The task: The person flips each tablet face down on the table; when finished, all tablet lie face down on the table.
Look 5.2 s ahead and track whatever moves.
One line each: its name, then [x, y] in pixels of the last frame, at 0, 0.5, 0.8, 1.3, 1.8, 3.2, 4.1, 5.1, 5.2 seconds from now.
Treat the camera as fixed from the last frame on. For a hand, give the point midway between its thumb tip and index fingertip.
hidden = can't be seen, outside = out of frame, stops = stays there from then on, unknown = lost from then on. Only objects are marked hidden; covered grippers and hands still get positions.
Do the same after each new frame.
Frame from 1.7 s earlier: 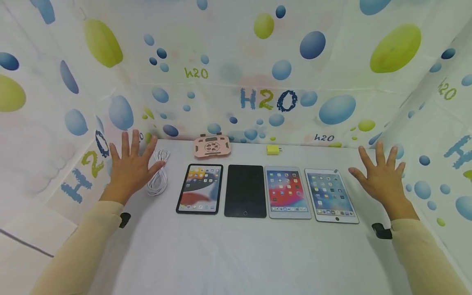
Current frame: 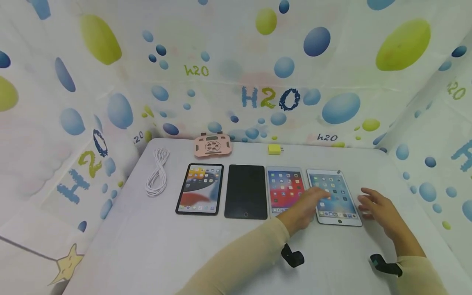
right hand: [353, 193] [353, 193] [358, 193] [355, 186] [347, 186] [342, 194] [344, 200] stops

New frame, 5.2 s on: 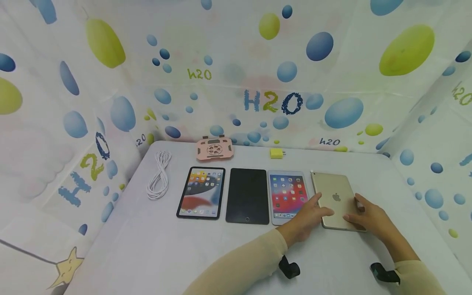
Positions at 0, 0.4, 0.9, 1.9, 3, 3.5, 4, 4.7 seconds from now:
white and gold tablet with red and blue screen: [290, 197] [290, 197] [290, 197] [290, 197] [290, 191] [285, 188] [290, 187] [297, 190]
left hand: [322, 202] [319, 203] [277, 192] [274, 188] [279, 188] [284, 185] [290, 184] [281, 192]
right hand: [344, 206] [343, 206] [343, 203] [306, 193] [303, 188] [289, 185] [289, 183] [294, 186]

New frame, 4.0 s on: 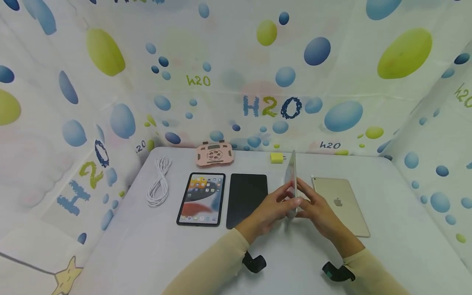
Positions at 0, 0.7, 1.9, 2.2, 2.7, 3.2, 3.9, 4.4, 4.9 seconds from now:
white and gold tablet with red and blue screen: [291, 192] [297, 195] [295, 201] stops
left hand: [290, 189] [281, 197] [274, 204] [275, 202] [276, 201] [277, 201] [279, 202] [263, 208] [226, 206]
right hand: [289, 188] [294, 190] [293, 197] [293, 197] [293, 197] [294, 198] [295, 200] [294, 201] [284, 190]

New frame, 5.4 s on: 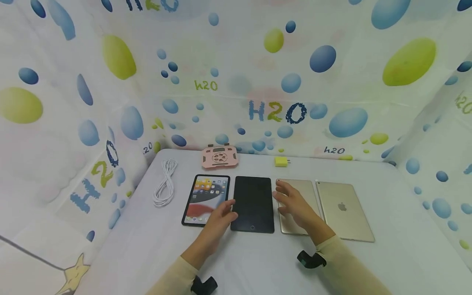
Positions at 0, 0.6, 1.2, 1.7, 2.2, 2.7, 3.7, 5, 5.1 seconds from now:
black and gray tablet with dark screen: [253, 203] [253, 203] [254, 202] [256, 200] [251, 196] [250, 194] [253, 199] stops
left hand: [230, 207] [229, 204] [227, 199] [235, 202] [246, 201] [246, 200] [241, 204] [228, 204] [227, 204]
right hand: [269, 187] [267, 190] [268, 196] [266, 188] [257, 185] [249, 189] [241, 200] [260, 188] [260, 188]

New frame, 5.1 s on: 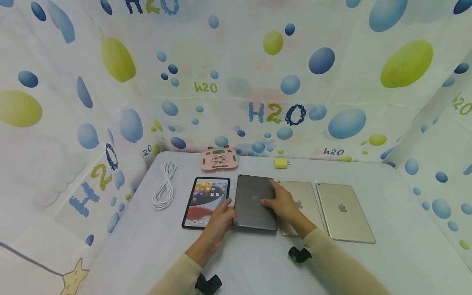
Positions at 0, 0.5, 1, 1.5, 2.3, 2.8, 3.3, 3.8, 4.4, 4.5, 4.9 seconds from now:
left hand: [228, 206] [229, 207] [231, 208] [232, 209] [234, 211] [233, 214] [204, 208] [180, 209] stops
right hand: [261, 190] [262, 190] [261, 191] [261, 192] [259, 196] [257, 203] [244, 203] [221, 196] [215, 192] stops

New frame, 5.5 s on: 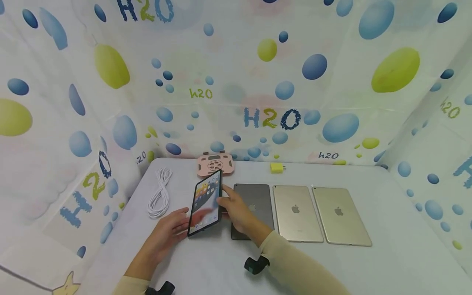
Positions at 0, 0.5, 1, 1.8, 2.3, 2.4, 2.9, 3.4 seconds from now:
left hand: [181, 212] [193, 212] [194, 208] [181, 206] [177, 209] [176, 211] [175, 220] [177, 222]
right hand: [212, 191] [201, 194] [194, 197] [203, 199] [217, 190] stops

